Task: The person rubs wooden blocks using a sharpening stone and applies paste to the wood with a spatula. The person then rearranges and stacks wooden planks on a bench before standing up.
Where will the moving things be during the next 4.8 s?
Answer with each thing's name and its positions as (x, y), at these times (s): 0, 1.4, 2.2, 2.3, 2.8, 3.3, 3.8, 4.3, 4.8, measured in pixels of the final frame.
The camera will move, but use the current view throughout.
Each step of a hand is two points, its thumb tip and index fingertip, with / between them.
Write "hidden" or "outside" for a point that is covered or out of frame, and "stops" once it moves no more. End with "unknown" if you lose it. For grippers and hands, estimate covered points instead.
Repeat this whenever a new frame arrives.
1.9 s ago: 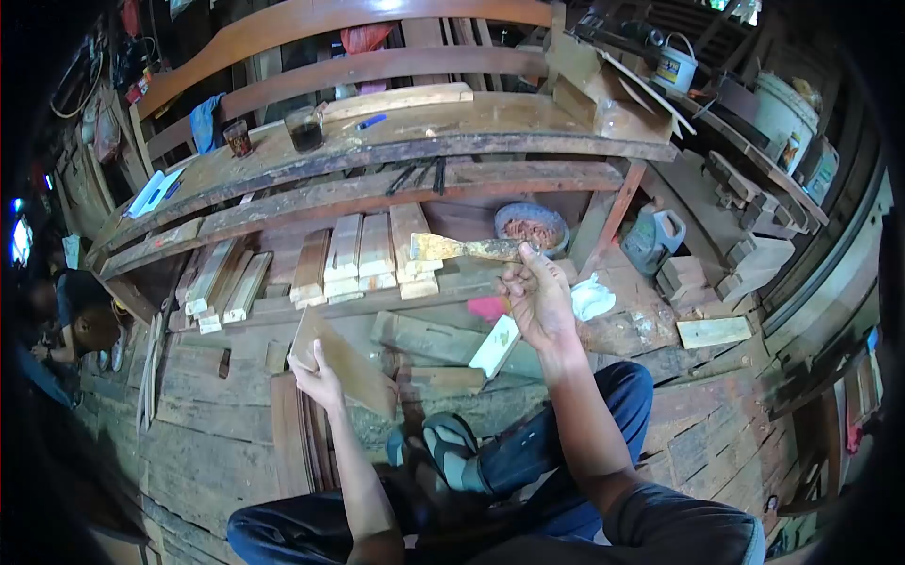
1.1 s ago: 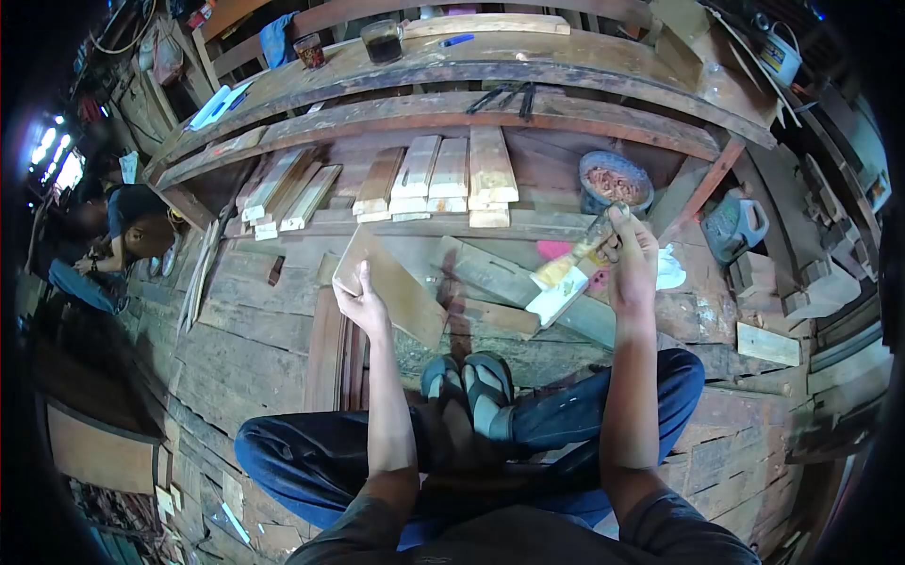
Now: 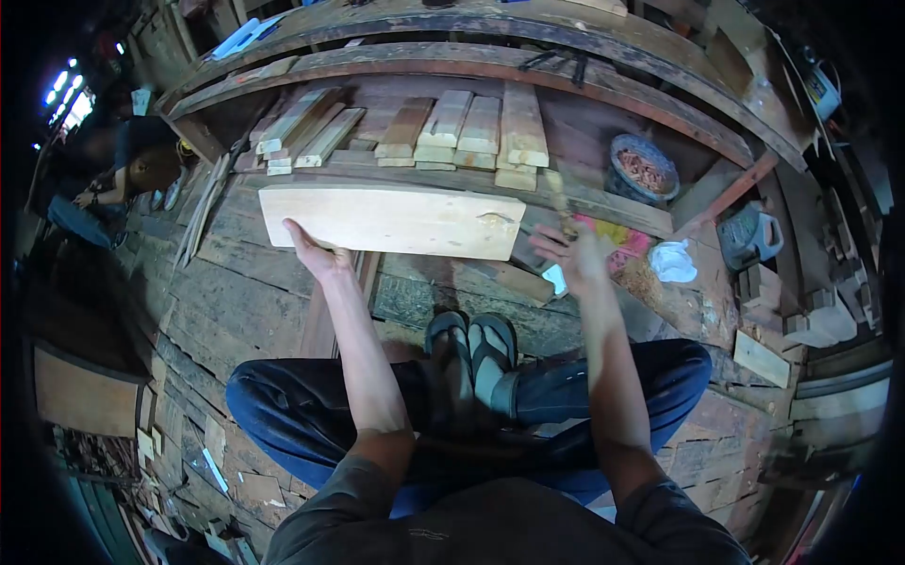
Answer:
paste-covered spatula: (563, 209) (508, 249) (495, 236) (494, 235) (496, 242) (491, 259) (458, 240) (462, 200) (439, 183)
pale wooden plank: (392, 220) (468, 259) (338, 267) (334, 271) (330, 283) (330, 269) (233, 164) (255, 128) (259, 118)
left hand: (283, 223)/(297, 202) (458, 219)/(439, 231) (326, 230)/(328, 212) (319, 243)/(307, 228) (326, 246)/(305, 244) (338, 338)/(304, 293) (225, 225)/(211, 183) (254, 133)/(241, 122) (326, 328)/(287, 295)
right hand: (570, 220)/(554, 218) (504, 267)/(515, 260) (503, 253)/(509, 248) (505, 254)/(509, 250) (502, 258)/(504, 252) (501, 269)/(501, 270) (470, 244)/(469, 244) (473, 215)/(473, 199) (447, 197)/(442, 177)

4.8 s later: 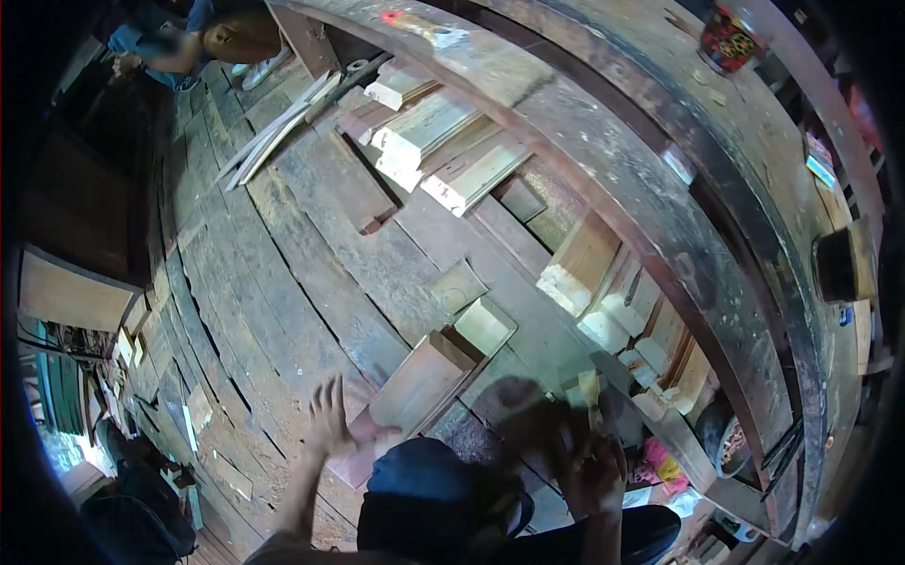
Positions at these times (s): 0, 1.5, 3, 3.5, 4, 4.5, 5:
paste-covered spatula: (591, 407) hidden (523, 403) stops
reddish-brown wooden plank: (407, 400) (491, 322) (504, 190) (462, 266) stops
pale plank with dark knot hole: hidden (413, 506) (413, 506) (424, 434) (474, 351) (482, 175) (492, 164)
left hand: (369, 441)/(337, 379) (397, 396)/(349, 358) (359, 458)/(341, 429) (389, 444)/(347, 405) (435, 430)/(381, 375) (381, 441)/(358, 408) (383, 442)/(362, 410)
right hand: (586, 453)/(601, 437) (494, 309)/(507, 294) (439, 194)/(443, 163) (484, 330)/(516, 312) (480, 337)/(497, 316) (515, 154)/(523, 150) (469, 177)/(502, 168)

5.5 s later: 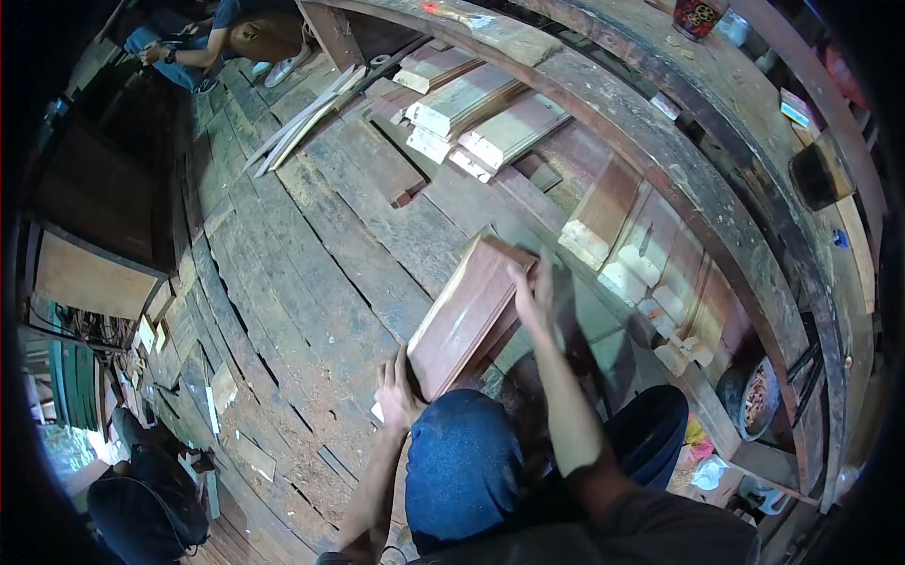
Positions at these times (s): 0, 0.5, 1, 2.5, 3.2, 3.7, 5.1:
reddish plank with pale edge: (468, 316) (511, 245) (461, 132) (465, 111) (467, 99) (457, 107) (457, 107)
pale bevelled wooden plank: (382, 410) (382, 410) (382, 410) (382, 410) (382, 410) (450, 339) (380, 107)
left hand: (438, 391)/(400, 345) (429, 362)/(400, 339) (429, 371)/(393, 351) (428, 366)/(395, 349) (428, 366)/(397, 349) (437, 377)/(413, 354) unknown
right hand: (513, 266)/(541, 250) (512, 262)/(523, 238) (478, 98)/(478, 101) (431, 143)/(433, 92) (445, 107)/(454, 84) (484, 250)/(499, 245) (427, 74)/(424, 81)

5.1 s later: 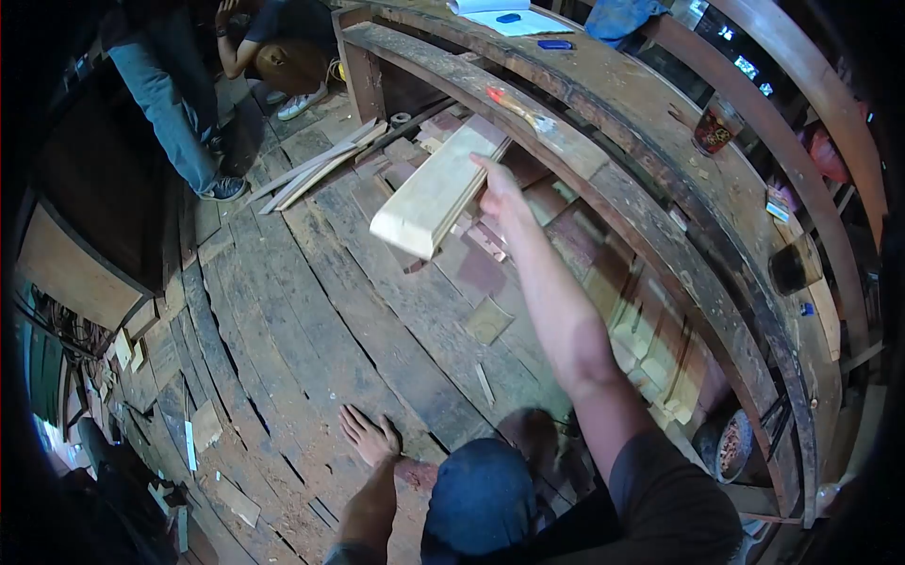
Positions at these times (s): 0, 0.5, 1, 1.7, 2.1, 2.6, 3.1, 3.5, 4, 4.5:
paste-covered spatula: hidden hidden hidden (560, 424) (555, 424) (558, 418) (568, 428) (571, 438) (576, 452) (640, 553)
pale bevelled wooden plank: (440, 186) (443, 150) (443, 154) (466, 162) (466, 162) (466, 162) (466, 162) (466, 162) (466, 162) hidden
square piece of sandpaper: (488, 321) (488, 321) (488, 321) (488, 321) (488, 321) (488, 321) (488, 321) (490, 324) (547, 367) (836, 417)
small thin wood strip: (485, 384) (485, 384) (485, 384) (485, 384) (485, 384) (481, 384) (508, 381) (513, 399) stops
right hand: (470, 153)/(462, 159) (477, 129)/(475, 131) (420, 168)/(431, 132) (559, 438)/(568, 433) (555, 441)/(570, 418) (557, 434)/(566, 423) (564, 440)/(571, 433) (566, 439)/(569, 430) (578, 462)/(578, 460) outside

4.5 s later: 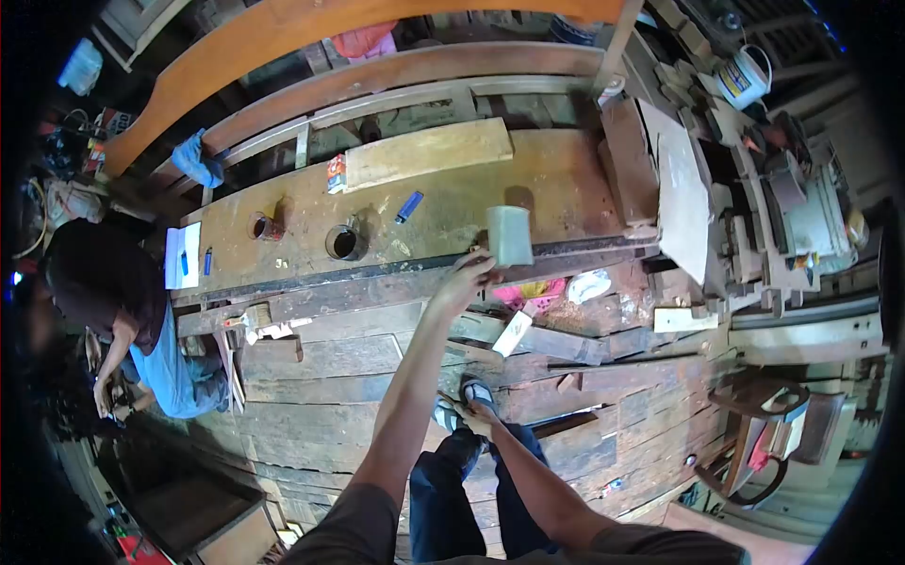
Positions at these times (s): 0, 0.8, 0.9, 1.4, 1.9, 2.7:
paste-covered spatula: (464, 393) (594, 502) (600, 533) outside outside hidden
square piece of sandpaper: (509, 236) (537, 184) (537, 184) (537, 184) (537, 184) hidden
left hand: (491, 256)/(495, 261) (543, 456)/(540, 438) (573, 481)/(570, 461) outside outside unknown
right hand: (459, 413)/(464, 416) (594, 519)/(581, 518) (596, 551)/(584, 542) outside outside unknown

